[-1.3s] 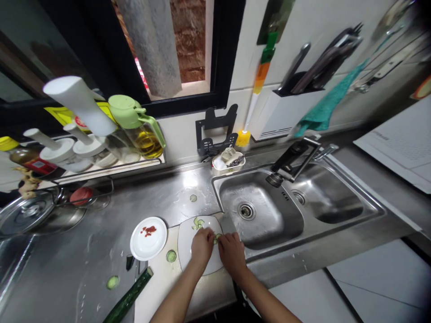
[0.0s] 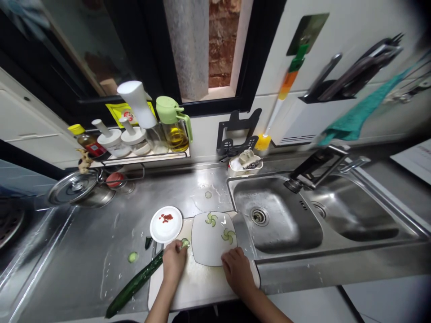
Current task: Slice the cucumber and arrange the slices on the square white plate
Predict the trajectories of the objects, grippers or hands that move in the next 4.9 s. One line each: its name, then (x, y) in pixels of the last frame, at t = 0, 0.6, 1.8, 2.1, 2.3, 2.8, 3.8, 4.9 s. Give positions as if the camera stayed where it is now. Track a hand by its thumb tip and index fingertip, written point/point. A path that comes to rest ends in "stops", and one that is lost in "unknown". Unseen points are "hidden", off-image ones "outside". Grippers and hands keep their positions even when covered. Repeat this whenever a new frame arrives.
thin cucumber slice: (185, 243) (197, 251) (217, 248) (217, 254) (216, 255) (216, 255) (213, 250) (213, 250)
left hand: (184, 245)/(182, 246) (198, 249)/(192, 252) (215, 247)/(215, 247) (212, 249)/(215, 251) (211, 249)/(215, 252) (211, 250)/(213, 250) (182, 246)/(180, 241) (197, 249)/(194, 247)
right hand: (225, 258)/(223, 261) (215, 255)/(208, 250) (225, 254)/(220, 256) (224, 255)/(219, 259) (222, 255)/(218, 260) (221, 260)/(216, 256) (222, 260)/(217, 254) (217, 256)/(213, 255)

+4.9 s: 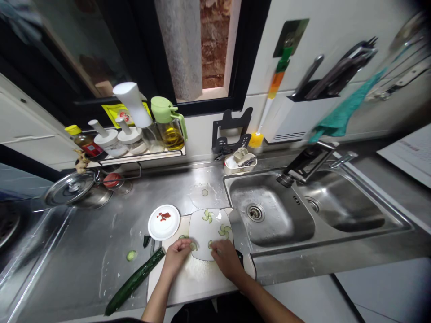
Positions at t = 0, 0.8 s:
thin cucumber slice: (193, 247) (209, 247)
left hand: (194, 244)/(192, 242) (207, 241)/(208, 248)

